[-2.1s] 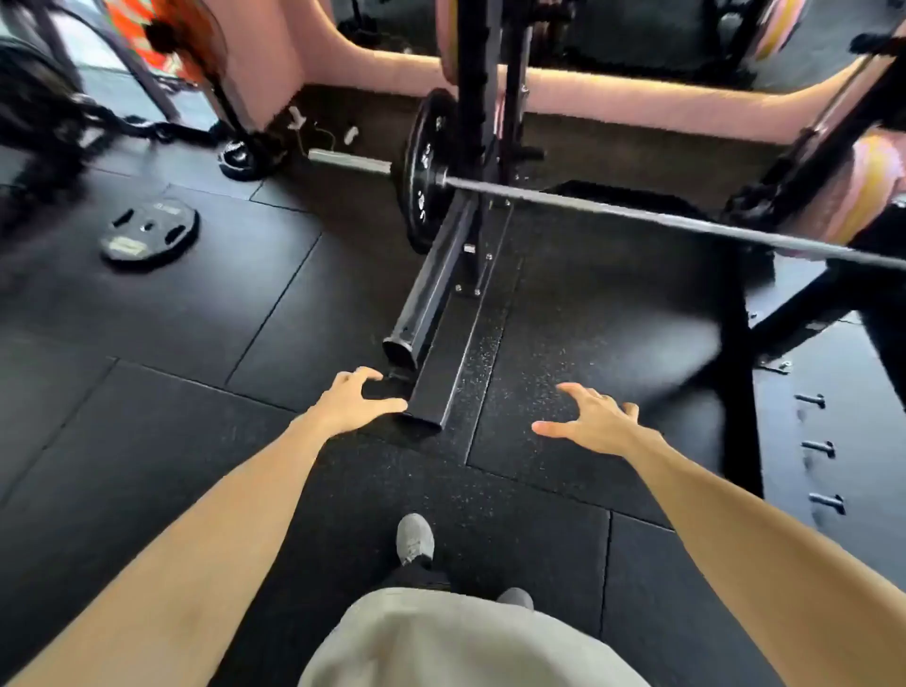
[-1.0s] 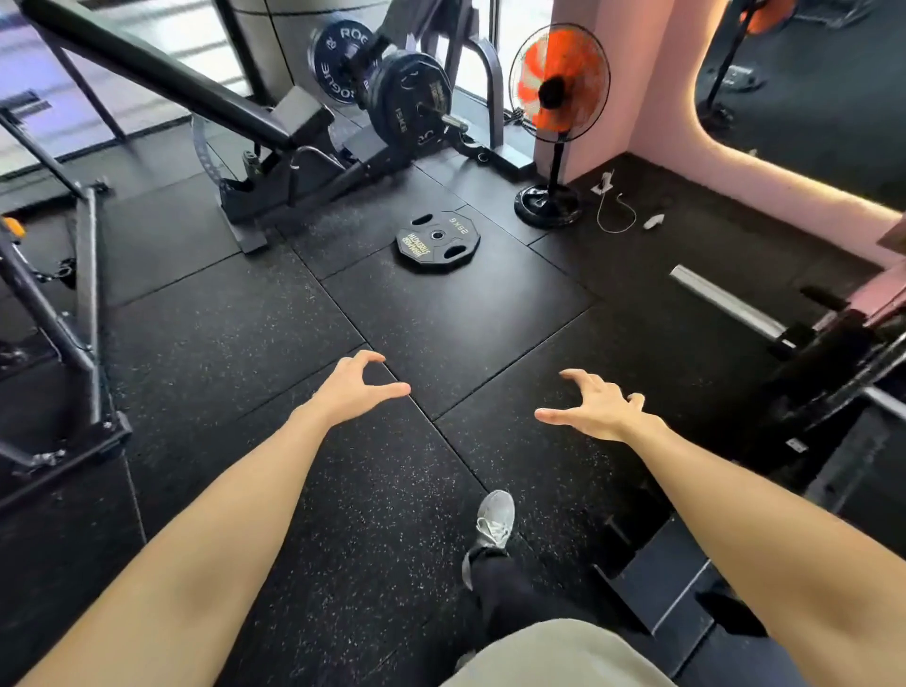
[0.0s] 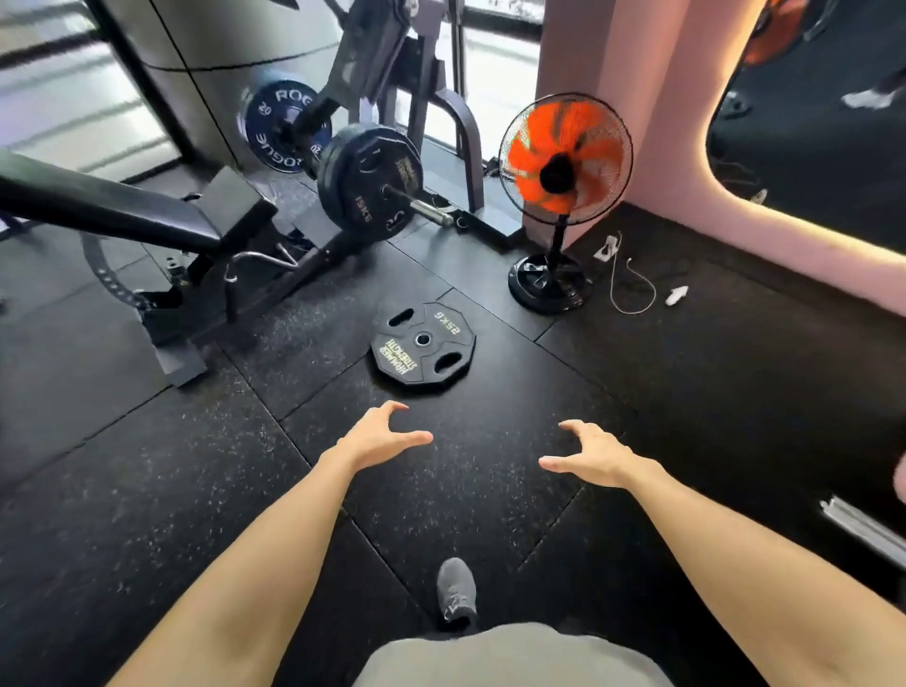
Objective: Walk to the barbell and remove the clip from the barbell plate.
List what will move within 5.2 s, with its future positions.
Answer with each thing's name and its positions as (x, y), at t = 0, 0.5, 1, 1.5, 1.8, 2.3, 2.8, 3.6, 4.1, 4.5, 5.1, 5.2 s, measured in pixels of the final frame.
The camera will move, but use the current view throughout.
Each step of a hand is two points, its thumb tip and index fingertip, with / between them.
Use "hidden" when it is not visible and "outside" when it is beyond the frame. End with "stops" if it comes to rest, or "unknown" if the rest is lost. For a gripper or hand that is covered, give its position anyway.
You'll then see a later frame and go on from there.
left hand: (435, 430)/(408, 407) (476, 306)/(463, 299) (565, 235)/(561, 233) (665, 244)/(674, 251) (668, 283)/(680, 297) (798, 313)/(834, 328) outside outside outside outside outside outside
right hand: (539, 454)/(560, 420) (549, 338)/(569, 336) (616, 270)/(639, 282) (674, 300)/(688, 331) (636, 342)/(638, 377) (756, 382)/(776, 428) outside outside outside outside outside outside

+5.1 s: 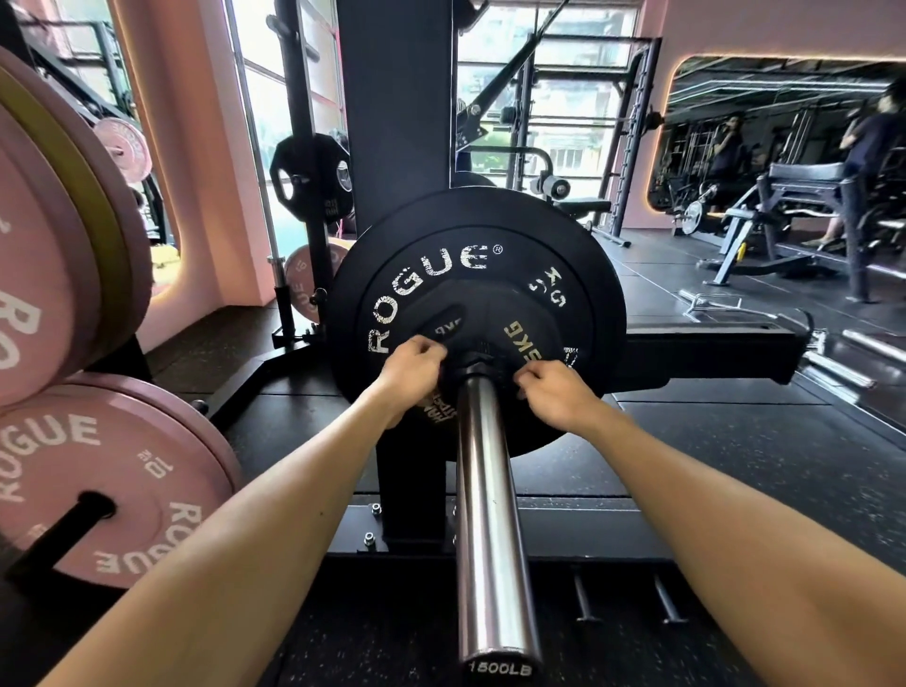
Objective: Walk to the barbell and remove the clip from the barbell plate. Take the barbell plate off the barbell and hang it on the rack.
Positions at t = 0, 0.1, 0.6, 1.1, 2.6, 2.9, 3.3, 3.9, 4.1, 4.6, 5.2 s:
black barbell collar clip: (478, 367) (479, 369) (471, 365) (480, 365) (501, 482) (513, 633) outside (719, 354) (731, 289) (703, 272) (678, 315)
left hand: (440, 348)/(450, 353) (452, 354)/(453, 372) (460, 345)/(446, 360) (478, 337)/(445, 350) (476, 444)/(440, 462) (486, 556)/(442, 584) (519, 601)/(487, 635) (759, 299)/(664, 329) (761, 265)/(689, 278) (697, 276)/(669, 256) (673, 322)/(652, 307)
right hand: (518, 372)/(515, 394) (509, 349)/(511, 381) (476, 344)/(503, 382) (490, 336)/(506, 386) (551, 457)/(546, 517) (589, 576)/(580, 638) (645, 637)/outside (795, 299)/(805, 344) (799, 244)/(795, 291) (747, 257)/(738, 267) (713, 311)/(710, 322)

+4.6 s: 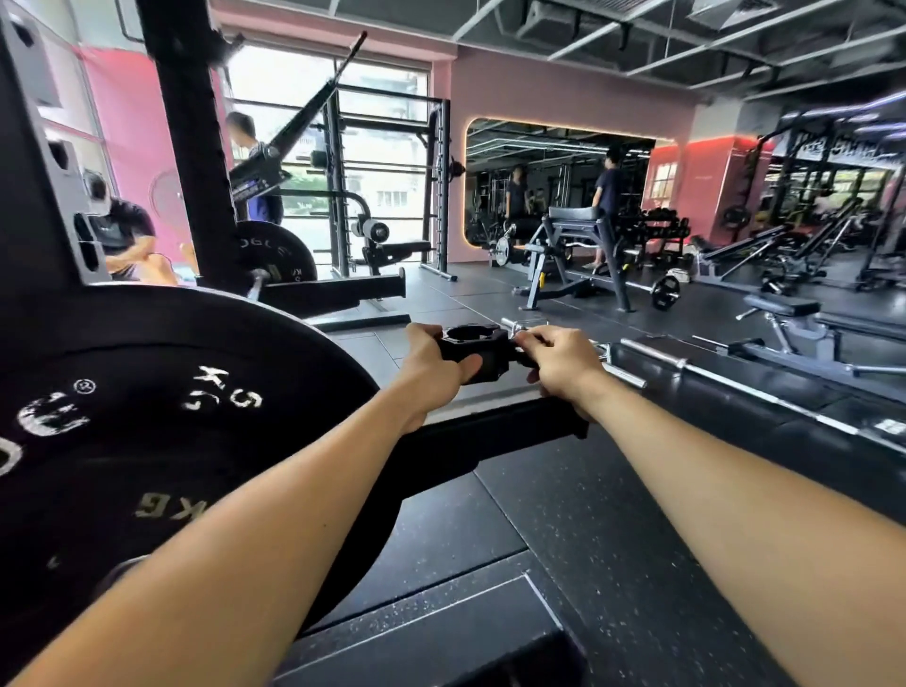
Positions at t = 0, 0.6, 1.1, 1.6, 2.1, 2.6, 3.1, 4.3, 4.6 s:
black barbell collar clip: (477, 353) (472, 390) stops
black 5 kg Hammer Strength plate: (120, 559) (120, 559) (120, 559) (120, 559) (120, 559) (120, 559) (162, 565) hidden hidden
left hand: (473, 359)/(441, 335) (467, 401)/(444, 384) (475, 425)/(430, 380) (436, 493)/(406, 443) (78, 631)/(47, 549) outside (24, 559)/outside unknown
right hand: (517, 332)/(512, 342) (504, 382)/(505, 391) (510, 385)/(533, 392) (497, 472)/(512, 441) (346, 590)/(386, 508) (229, 585)/(290, 474) (277, 540)/(313, 492) outside unknown

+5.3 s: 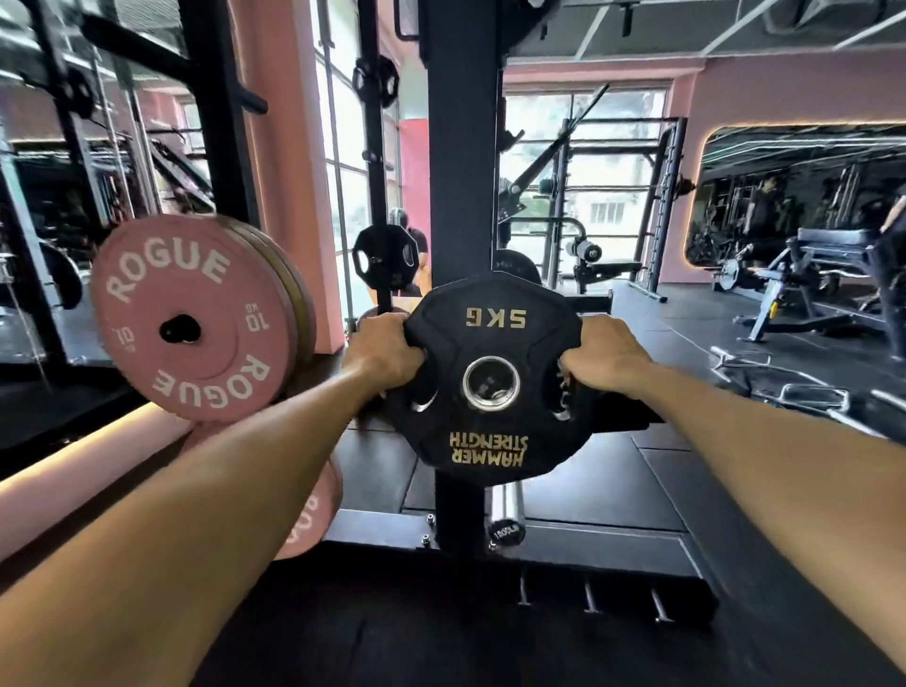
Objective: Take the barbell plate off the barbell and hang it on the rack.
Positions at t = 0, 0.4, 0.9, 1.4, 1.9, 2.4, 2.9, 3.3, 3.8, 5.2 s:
black 5 kg Hammer Strength plate: (491, 380) (488, 47) outside outside outside outside outside outside outside outside
left hand: (417, 340)/(416, 340) (388, 16)/outside outside outside outside outside outside outside outside outside
right hand: (574, 356)/(577, 355) (597, 29)/(607, 22) outside outside outside outside outside outside outside outside

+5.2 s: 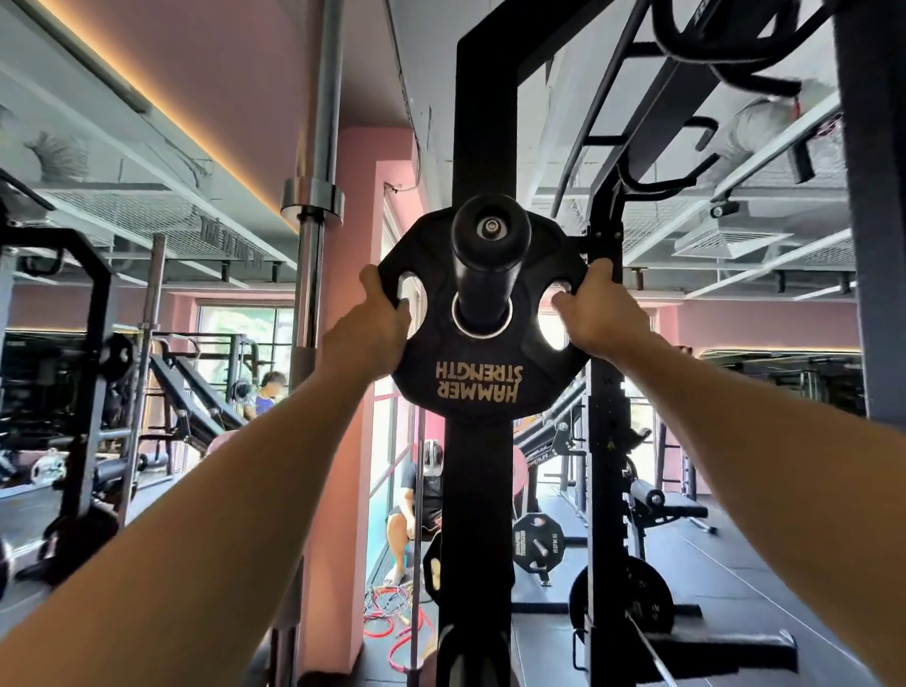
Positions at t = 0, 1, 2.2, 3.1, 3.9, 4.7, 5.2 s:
left hand: (402, 302)/(376, 290) outside/(543, 614) unknown
right hand: (559, 299)/(583, 290) outside/(889, 593) unknown

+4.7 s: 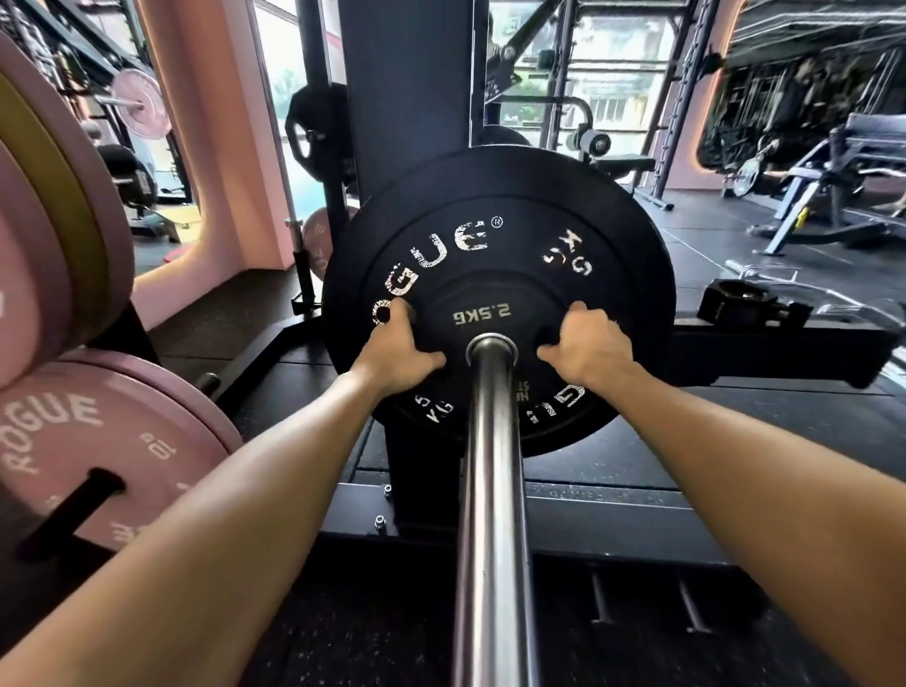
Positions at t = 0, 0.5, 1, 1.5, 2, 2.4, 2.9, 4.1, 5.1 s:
black 2.5 kg Hammer Strength plate: (491, 350) (492, 378) (497, 520) outside hidden hidden hidden hidden hidden
left hand: (440, 359)/(410, 324) (421, 376)/(421, 343) (376, 505)/(395, 443) outside/(349, 682) unknown
right hand: (540, 346)/(571, 325) (559, 376)/(565, 340) (594, 518)/(583, 496) outside unknown

